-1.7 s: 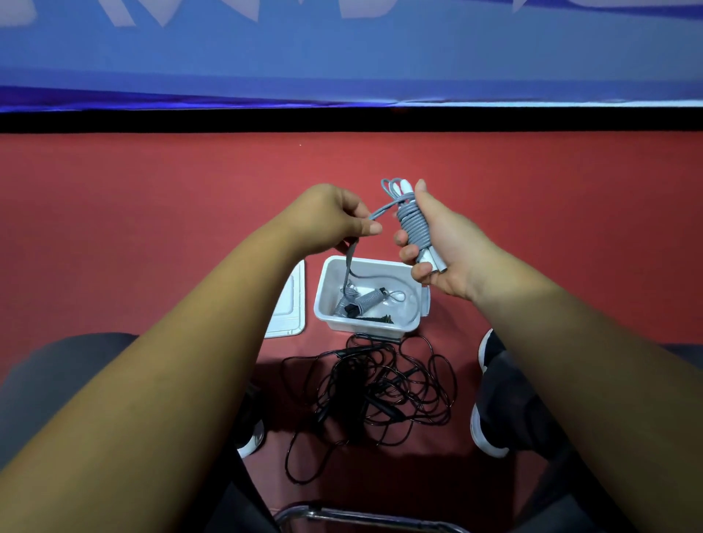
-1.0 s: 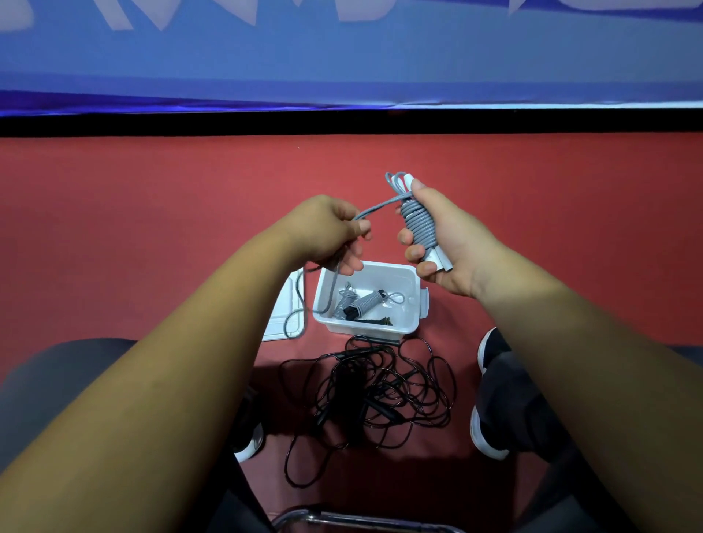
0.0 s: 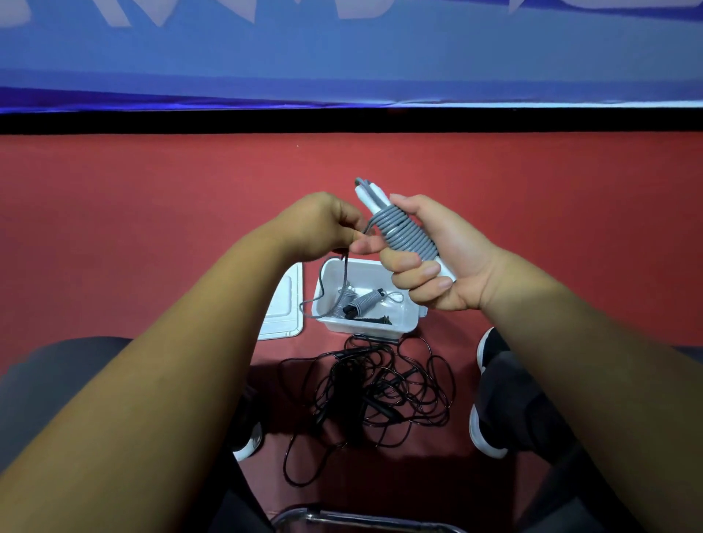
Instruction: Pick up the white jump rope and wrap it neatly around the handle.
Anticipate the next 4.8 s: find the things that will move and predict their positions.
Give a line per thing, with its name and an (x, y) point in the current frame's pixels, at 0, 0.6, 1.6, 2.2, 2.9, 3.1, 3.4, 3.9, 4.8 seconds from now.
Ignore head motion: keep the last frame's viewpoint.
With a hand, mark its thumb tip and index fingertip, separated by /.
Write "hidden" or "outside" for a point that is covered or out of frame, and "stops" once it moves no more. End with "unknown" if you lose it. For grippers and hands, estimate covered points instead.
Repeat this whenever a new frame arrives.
white-handled jump rope with gray cord: (404, 233) (381, 292) (413, 233) (417, 233) (421, 228) (422, 228) (410, 230) (388, 273) (395, 263)
left hand: (365, 242)/(366, 245) (372, 221)/(374, 219) (380, 245)/(353, 236) (368, 179)/(367, 204) (363, 218)/(379, 212) (363, 226)/(376, 217) (359, 242)/(364, 234) (355, 247)/(371, 248) (364, 208)/(380, 197)
right hand: (389, 203)/(356, 255) (354, 270)/(333, 298) (411, 182)/(390, 221) (408, 188)/(392, 215) (414, 183)/(393, 217) (413, 185)/(395, 227) (397, 188)/(383, 241) (362, 241)/(318, 293) (367, 234)/(367, 249)

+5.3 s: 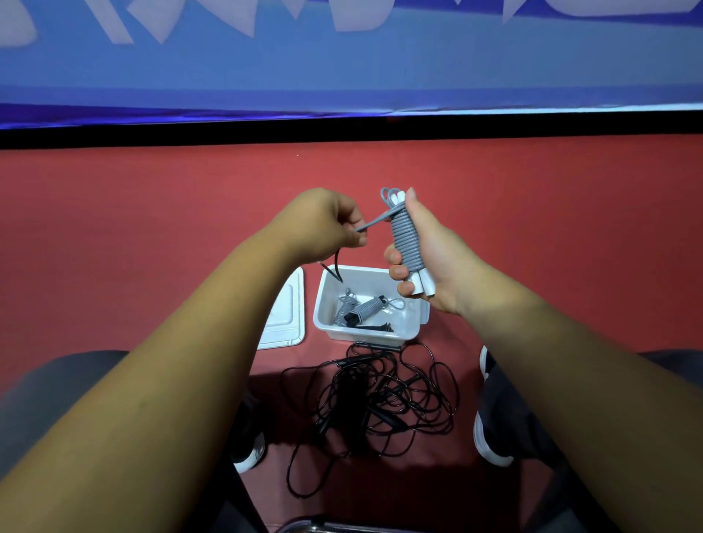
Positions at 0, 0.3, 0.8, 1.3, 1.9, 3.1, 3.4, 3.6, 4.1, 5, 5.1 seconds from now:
white-handled jump rope with gray cord: (408, 242) (417, 237) (415, 230) (393, 265) (376, 312) (409, 256) (405, 260) (400, 264) (405, 260) (383, 267) (381, 268)
left hand: (362, 244)/(356, 238) (369, 202)/(368, 209) (356, 235)/(360, 230) (353, 251)/(351, 263) (372, 254)/(380, 247) (383, 221)/(377, 232) (380, 244)/(382, 259) (365, 260)/(368, 263) (369, 237)/(359, 240) (348, 231)/(356, 229) (346, 232)/(354, 231)
right hand: (405, 190)/(382, 221) (415, 193)/(392, 221) (411, 179)/(390, 216) (372, 220)/(347, 279) (340, 278)/(338, 312) (402, 208)/(384, 235) (398, 219)/(382, 248) (393, 225)/(378, 246) (401, 219)/(388, 234) (378, 225)/(373, 248) (377, 226)/(371, 248)

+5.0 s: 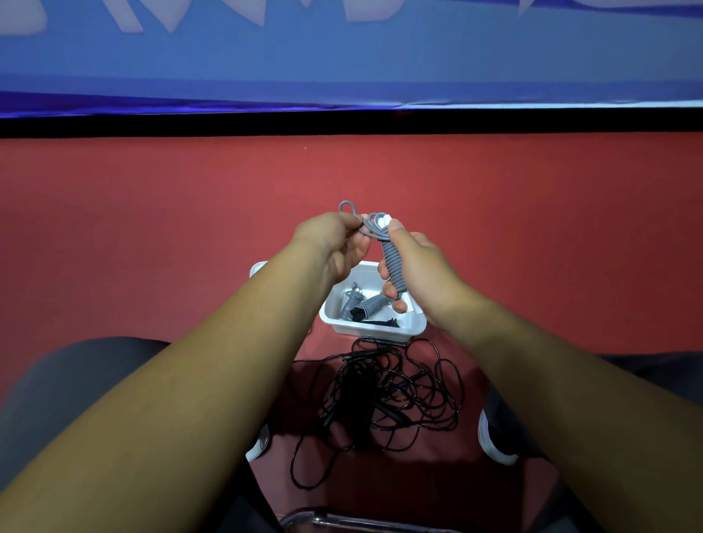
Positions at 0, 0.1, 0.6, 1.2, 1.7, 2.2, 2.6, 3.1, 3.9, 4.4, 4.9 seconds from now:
white-handled jump rope with gray cord: (393, 262) (391, 262) (400, 258) (399, 261) (397, 261) (395, 265) (399, 262) (408, 261) (411, 265) (414, 276) (412, 274)
left hand: (359, 225)/(367, 223) (356, 226)/(365, 225) (370, 236)/(384, 225) (367, 227)/(378, 229) (363, 232)/(372, 226) (356, 230)/(364, 223) (365, 224)/(369, 222) (374, 217)/(381, 210) (371, 227)/(374, 211) (389, 230)/(398, 213) (387, 232)/(402, 226)
right hand: (390, 219)/(383, 242) (388, 220)/(382, 242) (401, 217)/(383, 240) (397, 226)/(379, 245) (394, 223)/(374, 247) (385, 223)/(375, 268) (388, 217)/(381, 265) (391, 216)/(394, 264) (391, 216)/(393, 265) (401, 230)/(398, 264) (407, 235)/(394, 274)

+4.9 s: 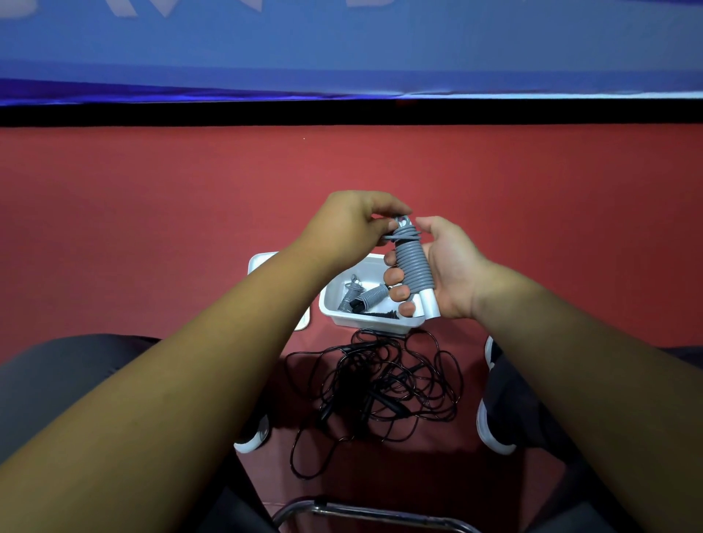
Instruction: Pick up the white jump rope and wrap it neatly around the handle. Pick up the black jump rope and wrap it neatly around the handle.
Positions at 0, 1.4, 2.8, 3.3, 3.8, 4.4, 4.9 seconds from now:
white-handled jump rope with gray cord: (413, 265) (389, 258) (386, 305) stops
black jump rope: (381, 366) (381, 366) (381, 366) (381, 366) (357, 357) (350, 352) (355, 317)
left hand: (389, 222)/(404, 215) (349, 181)/(351, 188) (333, 296)/(342, 302) (332, 341)/(332, 352) (326, 371)/(337, 357) (333, 337)/(330, 328) (340, 244)/(345, 230)
right hand: (409, 225)/(396, 264) (388, 245)/(371, 258) (413, 293)/(395, 311) (388, 350)/(381, 357) (378, 352)/(371, 356) (372, 339)/(367, 342) (347, 293)/(341, 256)

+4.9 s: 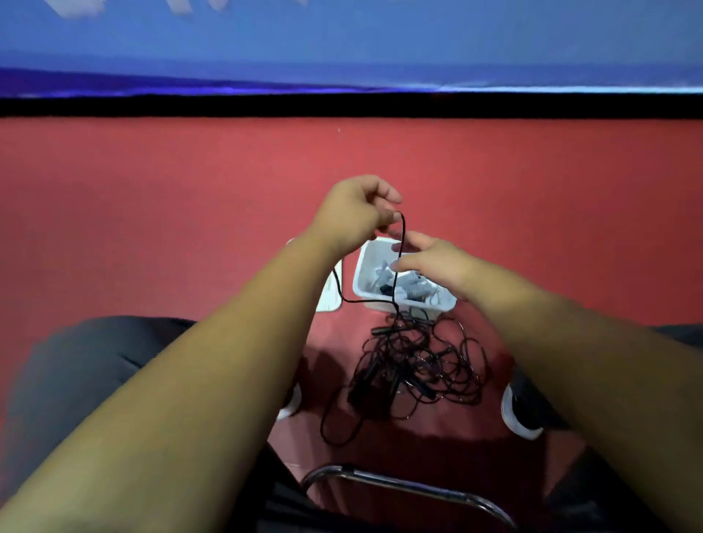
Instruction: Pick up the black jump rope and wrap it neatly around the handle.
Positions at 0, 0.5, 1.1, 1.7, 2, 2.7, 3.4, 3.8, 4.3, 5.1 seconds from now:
black jump rope: (395, 291) (428, 121) (509, 106) (508, 39) (468, 121) (436, 178) (435, 182) (426, 193) (423, 210) (415, 229)
left hand: (387, 223)/(392, 210) outside outside (564, 10)/(564, 78) (498, 75)/(523, 98) outside (394, 103)/(459, 186) (432, 167)/(437, 182) (366, 114)/(383, 116) (383, 123)/(426, 190)
right hand: (390, 268)/(384, 236) (367, 151)/(374, 121) outside unknown

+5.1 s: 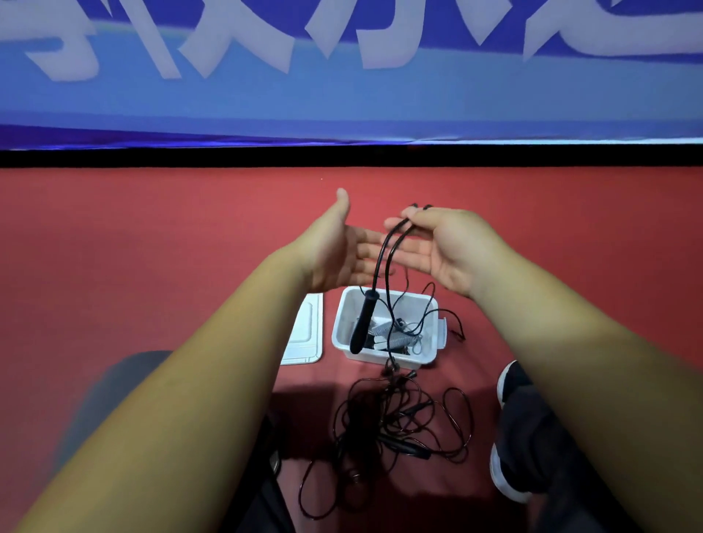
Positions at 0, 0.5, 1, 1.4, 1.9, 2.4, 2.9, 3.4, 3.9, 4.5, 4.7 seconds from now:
black jump rope: (382, 291) (400, 278) (370, 257) (366, 281) (376, 293) (380, 286) (404, 282) (407, 300) (408, 284) (398, 266) (401, 258)
left hand: (345, 190)/(393, 250) (412, 260)/(416, 274) (352, 196)/(365, 199) (350, 232)/(353, 239) (387, 279)/(396, 287) (392, 267)/(396, 276) (353, 243)/(352, 254) (375, 263)/(385, 261) (373, 241)/(372, 249) (380, 223)/(377, 230) (378, 230)/(380, 221)
right hand: (407, 214)/(402, 216) (462, 189)/(449, 196) (375, 309)/(363, 305) (394, 259)/(382, 270) (426, 233)/(417, 245) (388, 235)/(384, 260) (392, 242)/(385, 257) (381, 272)/(379, 287) (385, 278)/(386, 271) (387, 259)/(384, 267) (389, 248)/(382, 256)

